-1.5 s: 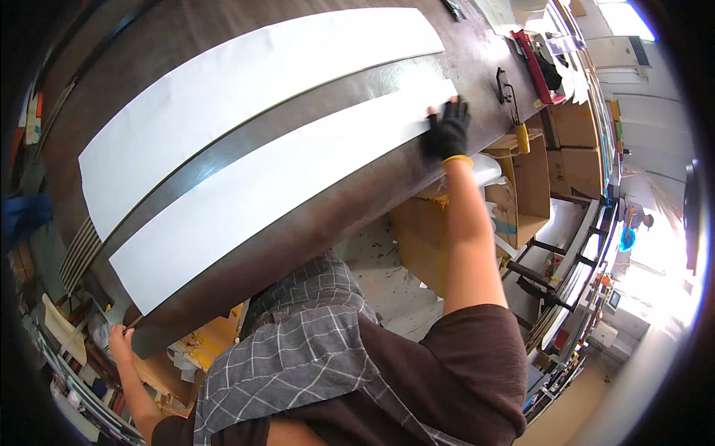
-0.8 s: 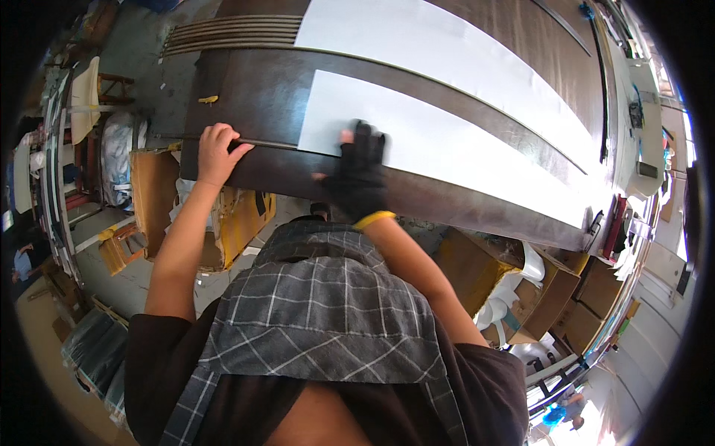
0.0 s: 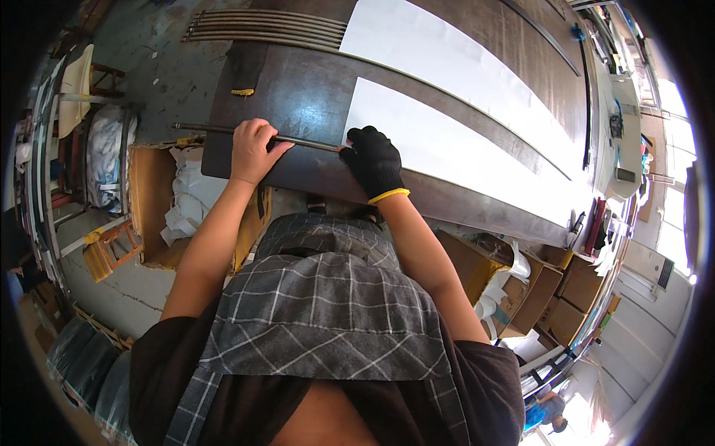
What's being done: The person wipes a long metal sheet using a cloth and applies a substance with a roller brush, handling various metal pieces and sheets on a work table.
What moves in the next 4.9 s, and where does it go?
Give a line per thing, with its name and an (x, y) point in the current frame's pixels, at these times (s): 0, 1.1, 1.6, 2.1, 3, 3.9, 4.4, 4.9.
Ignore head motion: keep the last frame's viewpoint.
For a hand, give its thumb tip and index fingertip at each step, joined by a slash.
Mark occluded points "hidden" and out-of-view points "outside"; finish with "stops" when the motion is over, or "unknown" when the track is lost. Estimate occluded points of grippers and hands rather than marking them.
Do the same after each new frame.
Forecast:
black sheet attached to a metal rod: (458, 162) (492, 173) (516, 182) (516, 182) (466, 163) stops
white backing paper strip: (464, 151) (523, 176) (529, 330) hidden hidden hidden hidden hidden
yellow-handled heating iron: (575, 234) (575, 234) (575, 234) (573, 242) (360, 189) (513, 215) (527, 219) (519, 216)
left hand: (289, 144)/(273, 138) (526, 201)/(519, 184) (495, 213)/(511, 188) (447, 191)/(463, 164) (268, 133)/(256, 126) (252, 141)/(243, 131) stops
right hand: (345, 149)/(351, 144) (505, 186)/(511, 182) (501, 320)/(499, 327) (555, 252)/(559, 254) (354, 216)/(366, 198) (492, 244)/(497, 239) (492, 238)/(501, 235) (491, 243)/(491, 237)

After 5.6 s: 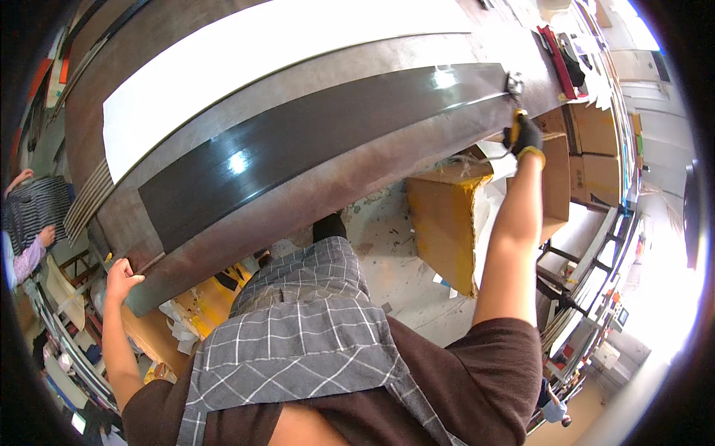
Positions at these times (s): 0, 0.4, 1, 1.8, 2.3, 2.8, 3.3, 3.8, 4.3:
black sheet attached to a metal rod: (302, 134) (300, 130) (315, 124) (261, 148) (240, 152) (187, 119) (134, 54) (132, 43) hidden
yellow-handled heating iron: (517, 103) (229, 231) (510, 97) (526, 86) stops
left hand: (141, 278)/(127, 273) (147, 275)/(131, 271) (140, 287)/(126, 281) (144, 279)/(133, 279) (146, 274)/(136, 277) (66, 246)/(59, 251) (43, 200)/(38, 203) (85, 249)/(95, 248) (62, 248)/(68, 247)
right hand: (519, 118)/(515, 121) (266, 258)/(271, 232) (505, 107)/(501, 114) (256, 198)/(260, 145) (228, 205)/(233, 189) (181, 109)/(187, 108) (120, 59)/(115, 68) (201, 119)/(200, 77) (134, 179)/(144, 160)

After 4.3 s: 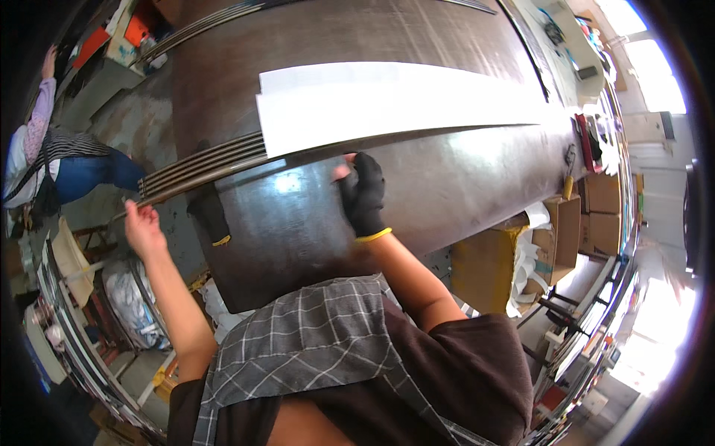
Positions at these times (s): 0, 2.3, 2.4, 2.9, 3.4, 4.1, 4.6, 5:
black sheet attached to a metal rod: (397, 123) (448, 170) (455, 167) (439, 176) (412, 162) (363, 176) (365, 148) (403, 146)
white backing paper strip: (408, 109) (474, 182) (478, 180) (475, 180) (526, 183) (555, 172) (536, 161) (597, 250)
left hand: (130, 203)/(137, 205) (334, 227)/(321, 228) (339, 226)/(324, 227) (335, 225)/(320, 227) (372, 219)/(364, 211) (509, 188)/(508, 164) (516, 168)/(501, 151) (487, 205)/(490, 179)
right hand: (337, 168)/(344, 155) (377, 219)/(380, 206) (377, 213)/(380, 203) (399, 185)/(401, 181) (533, 214)/(554, 210) (567, 188)/(569, 174) (496, 163)/(492, 163) (577, 271)/(575, 277)

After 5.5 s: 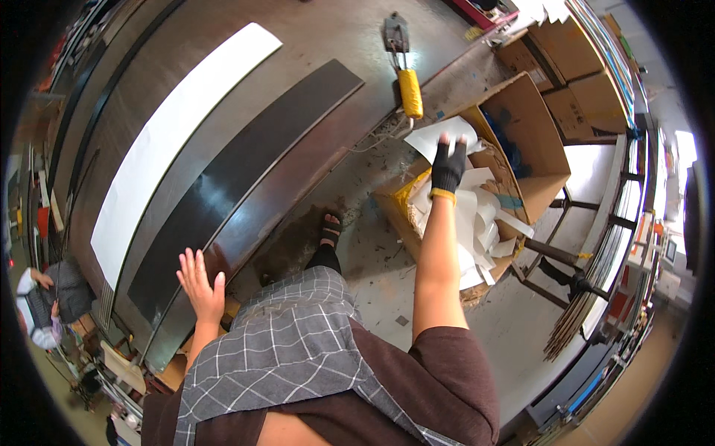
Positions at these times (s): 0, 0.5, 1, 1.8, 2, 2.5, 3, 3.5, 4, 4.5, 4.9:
yellow-handled heating iron: (403, 67) (369, 118) (154, 355) (328, 125) (178, 296) (209, 245) (197, 260) (192, 270) (214, 225) (175, 296) (386, 74)
black sheet attached to a metal rod: (229, 178) (229, 178) (238, 178) (236, 199) (232, 192) (227, 207) (224, 208) (219, 214) (216, 216) (216, 207) (239, 194)
left hand: (219, 275)/(197, 253) (161, 348)/(148, 343) (154, 341)/(148, 344) (156, 349)/(148, 350) (156, 346)/(148, 348) (157, 350)/(149, 351) stops
right hand: (439, 137)/(459, 140) (370, 142)/(376, 140) (183, 351)/(185, 333) (361, 144)/(370, 141) (226, 304)/(231, 283) (258, 255)/(274, 236) (255, 272)/(265, 255) (240, 283)/(252, 260) (274, 240)/(286, 221) (215, 307)/(229, 288) (402, 81)/(415, 90)

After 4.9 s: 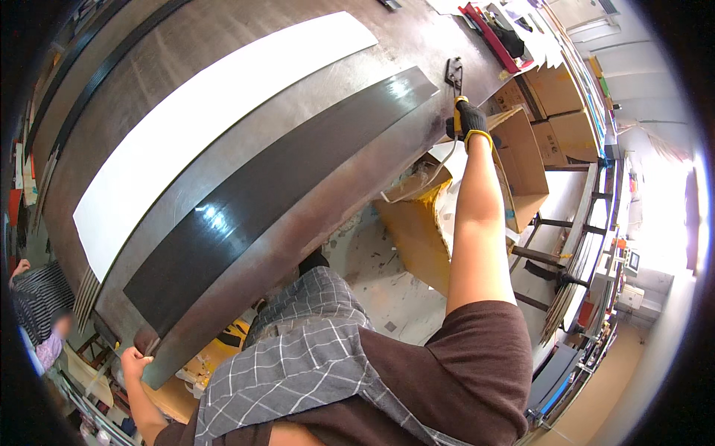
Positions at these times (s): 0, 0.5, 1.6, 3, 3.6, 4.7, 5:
black sheet attached to a metal rod: (268, 178) (231, 207) (144, 279) (51, 173) hidden hidden hidden
black sheet attached to a metal rod: hidden hidden hidden (207, 154) (201, 186) (264, 219) (277, 206)
white backing paper strip: hidden hidden hidden (141, 168) (138, 213) (250, 203) (237, 211)
left hand: (150, 362)/(138, 361) (150, 362)/(141, 364) (100, 355)/(93, 360) (88, 315)/(95, 316) (96, 363)/(99, 358) (150, 364)/(143, 363) (162, 332)/(154, 332)
right hand: (454, 99)/(459, 107) (328, 147)/(339, 110) (172, 235)/(173, 238) (115, 307)/(91, 281) (166, 222)/(148, 232) (387, 105)/(411, 87) (302, 195)/(304, 156)

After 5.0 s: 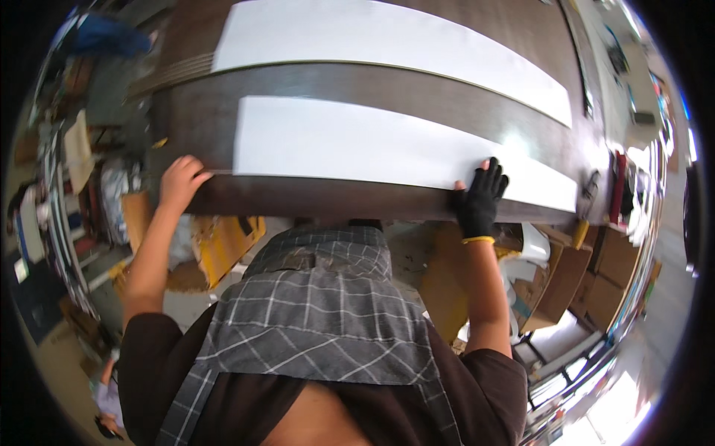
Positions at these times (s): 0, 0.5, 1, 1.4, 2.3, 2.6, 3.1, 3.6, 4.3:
yellow-handled heating iron: (585, 209) (585, 209) (585, 209) (585, 209) (585, 209) (585, 209) (581, 227) (431, 219) (549, 215)
black sheet attached to a metal rod: (402, 165) (439, 161) (450, 157) (416, 136) (405, 143) (405, 143) (405, 143) (395, 127) (401, 131)
white backing paper strip: (408, 147) (425, 148) (432, 145) (513, 173) (594, 300) (499, 292) hidden hidden hidden
left hand: (205, 177)/(196, 170) (270, 169)/(257, 164) (273, 167)/(258, 162) (245, 171)/(232, 169) (487, 235)/(487, 205) (466, 235)/(472, 215) (170, 208)/(156, 192) (176, 185)/(164, 183) (168, 187)/(159, 184)
right hand: (454, 182)/(486, 160) (301, 178)/(308, 158) (313, 160)/(318, 157) (562, 213)/(568, 217) (577, 315)/(573, 321) (490, 281)/(486, 293) (560, 226)/(556, 229) (420, 247)/(424, 244) (534, 228)/(531, 235)

